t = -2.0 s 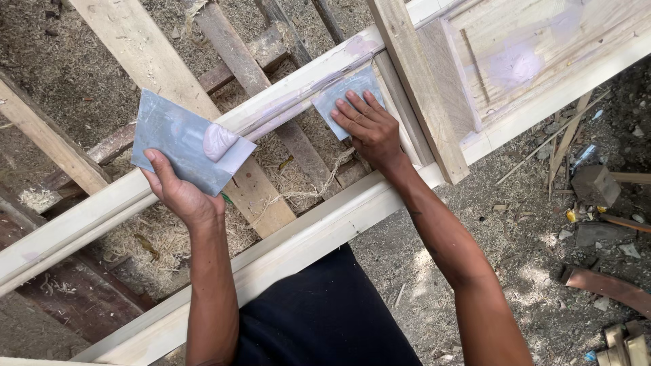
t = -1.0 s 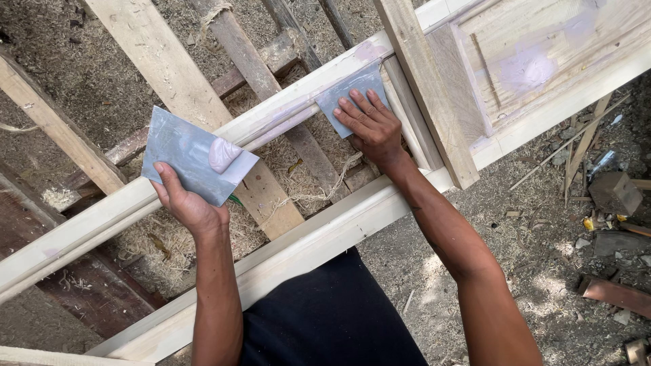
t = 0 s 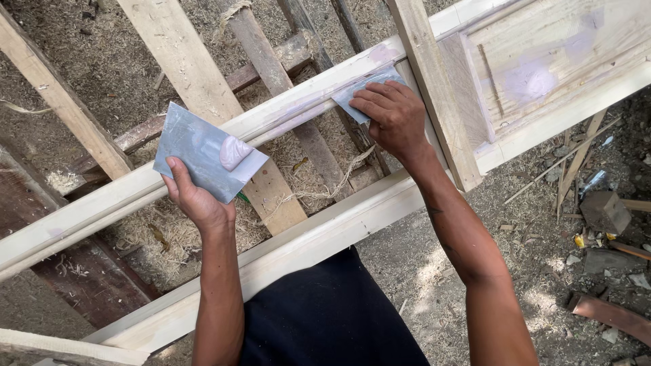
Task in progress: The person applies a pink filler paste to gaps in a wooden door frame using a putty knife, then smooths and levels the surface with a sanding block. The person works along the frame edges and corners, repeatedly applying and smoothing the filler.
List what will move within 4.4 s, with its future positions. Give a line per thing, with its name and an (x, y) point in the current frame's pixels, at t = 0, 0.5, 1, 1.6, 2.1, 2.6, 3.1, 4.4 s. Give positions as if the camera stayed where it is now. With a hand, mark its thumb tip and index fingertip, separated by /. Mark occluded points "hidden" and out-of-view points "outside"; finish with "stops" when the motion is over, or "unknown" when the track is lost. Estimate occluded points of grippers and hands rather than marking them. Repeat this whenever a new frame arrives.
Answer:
large metal plate with pink filler: (204, 153) (216, 152) (218, 154) (283, 121) (247, 87) (222, 115) (227, 121) (224, 132)
small metal putty scraper: (366, 95) (370, 100) (368, 100) (367, 154) (383, 119) (369, 94) (367, 94) (373, 97)
left hand: (169, 164)/(167, 146) (180, 160)/(179, 142) (184, 164)/(182, 145) (254, 124)/(257, 105) (215, 100)/(207, 82) (186, 122)/(184, 105) (195, 130)/(189, 113) (189, 138)/(188, 121)
right hand: (373, 102)/(352, 102) (359, 117)/(350, 111) (356, 114)/(349, 110) (371, 172)/(353, 167) (376, 127)/(365, 127) (362, 113)/(353, 102) (357, 116)/(349, 105) (372, 108)/(356, 108)

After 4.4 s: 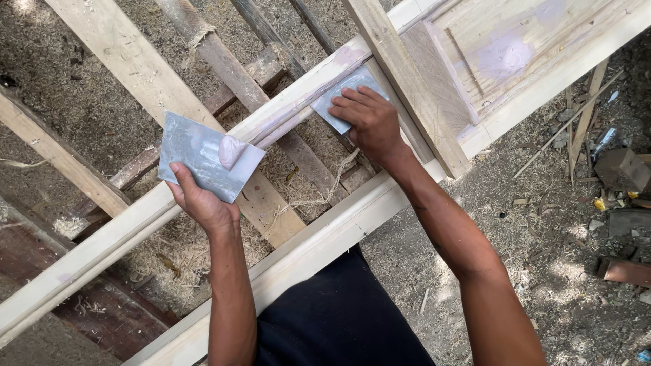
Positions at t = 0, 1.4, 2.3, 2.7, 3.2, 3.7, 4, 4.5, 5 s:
large metal plate with pink filler: (206, 157) (242, 186) (261, 156) (218, 129) (208, 147) (209, 156) (212, 161) (240, 154) (220, 152)
small metal putty scraper: (347, 99) (309, 213) (328, 213) (363, 143) (358, 104) (365, 104) (376, 110) (360, 119) (305, 165)
left hand: (172, 170)/(170, 152) (199, 199)/(207, 164) (230, 165)/(240, 140) (182, 147)/(182, 123) (171, 156)/(176, 138) (174, 166)/(179, 148) (173, 169)/(179, 149) (202, 158)/(211, 147) (179, 169)/(185, 147)
right hand: (348, 109)/(331, 112) (308, 235)/(312, 232) (332, 240)/(312, 237) (354, 166)/(347, 164) (371, 122)/(346, 119) (376, 131)/(353, 124) (382, 138)/(366, 124) (383, 129)/(353, 120) (323, 179)/(321, 169)

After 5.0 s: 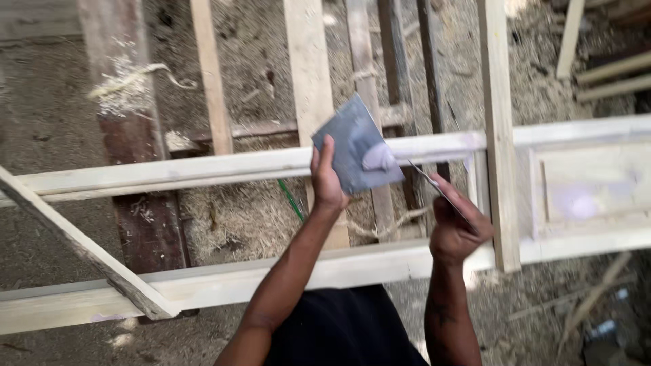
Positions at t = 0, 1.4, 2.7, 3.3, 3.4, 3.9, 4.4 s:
large metal plate with pink filler: (357, 145) (302, 159) (282, 161) (279, 161) (280, 161) (277, 162) (283, 162)
small metal putty scraper: (435, 185) (457, 191) (452, 176) (451, 177) (452, 178) (453, 172) (455, 181)
left hand: (326, 140)/(332, 128) (275, 152)/(285, 139) (257, 153)/(265, 143) (254, 152)/(262, 142) (255, 153)/(264, 142) (253, 154)/(260, 145) (261, 152)/(268, 143)
right hand: (441, 202)/(450, 193) (453, 194)/(458, 192) (448, 177)/(449, 174) (449, 182)/(451, 181) (451, 182)/(452, 181) (452, 176)/(454, 175) (453, 186)/(457, 184)

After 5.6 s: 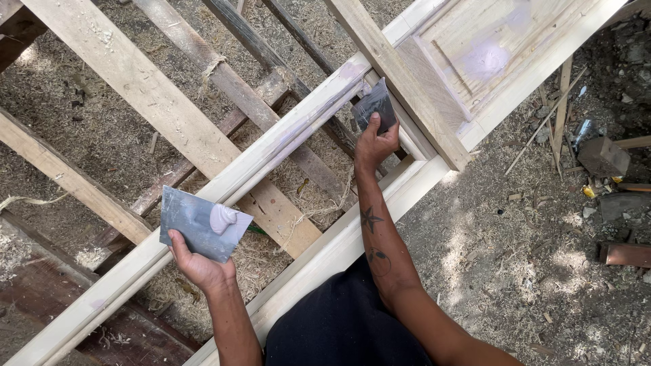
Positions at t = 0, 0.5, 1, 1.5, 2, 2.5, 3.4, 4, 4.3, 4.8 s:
large metal plate with pink filler: (201, 224) (199, 224) (205, 221) (222, 212) (242, 192) (227, 209) (218, 209) (207, 210) (210, 217) (219, 215)
small metal putty scraper: (373, 107) (371, 103) (374, 114) (371, 116) (310, 199) (373, 98) (361, 111) (363, 116) (349, 128) (367, 120)
left hand: (169, 235)/(172, 218) (167, 235)/(170, 217) (171, 232)/(176, 213) (189, 223)/(192, 203) (201, 206)/(203, 179) (192, 219)/(195, 197) (187, 219)/(190, 201) (174, 222)/(179, 203) (177, 227)/(180, 208) (187, 224)/(189, 205)
right hand: (376, 112)/(382, 109) (373, 110)/(380, 106) (375, 120)/(380, 114) (378, 121)/(386, 107) (320, 210)/(320, 209) (388, 108)/(378, 91) (367, 127)/(357, 106) (361, 129)/(349, 114) (360, 145)/(350, 130) (369, 124)/(378, 119)

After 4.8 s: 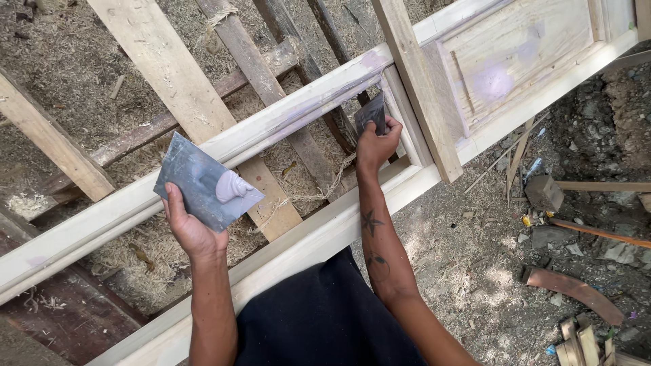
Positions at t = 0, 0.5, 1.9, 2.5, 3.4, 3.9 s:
large metal plate with pink filler: (203, 183) (205, 183) (209, 186) (222, 178) (281, 147) (214, 152)
small metal putty scraper: (371, 115) (363, 114) (370, 115) (370, 137) (360, 190) (400, 96)
left hand: (167, 187)/(171, 166) (170, 186)/(173, 167) (174, 188)/(177, 170) (186, 179)/(196, 161) (247, 143)/(253, 126) (180, 153)/(179, 138)
right hand: (372, 120)/(382, 117) (365, 125)/(371, 122) (372, 123)/(379, 120) (372, 142)/(379, 124) (372, 201)/(352, 198) (402, 98)/(408, 82)

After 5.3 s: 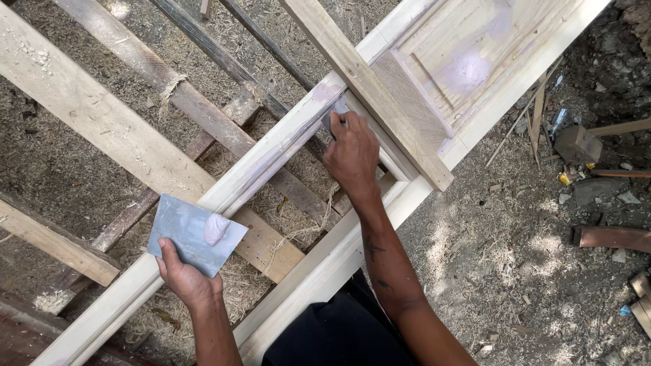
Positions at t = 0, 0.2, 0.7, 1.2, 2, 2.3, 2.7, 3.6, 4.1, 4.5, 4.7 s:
large metal plate with pink filler: (192, 233) (194, 234) (190, 237) (181, 242) (204, 219) (215, 235) (227, 248) (182, 245) stops
small metal putty scraper: (337, 116) (340, 125) (352, 115) (343, 112) (310, 213) (300, 261) (315, 233) (361, 109) (361, 124) (358, 115) (346, 117)
left hand: (161, 242)/(162, 230) (161, 244)/(160, 229) (157, 247)/(158, 234) (145, 255)/(149, 239) (162, 234)/(173, 204) (169, 257)/(176, 221) (177, 267)/(188, 227) (140, 258)/(149, 235) (143, 257)/(151, 235) (143, 258)/(154, 235) (146, 257)/(158, 234)
right hand: (342, 140)/(333, 115) (355, 144)/(342, 121) (363, 126)/(356, 106) (347, 137)/(342, 114) (320, 227)/(320, 222) (315, 274)/(314, 277) (332, 241)/(314, 245) (369, 116)/(367, 98) (371, 131)/(365, 112) (367, 123)/(360, 102) (356, 128)/(346, 109)

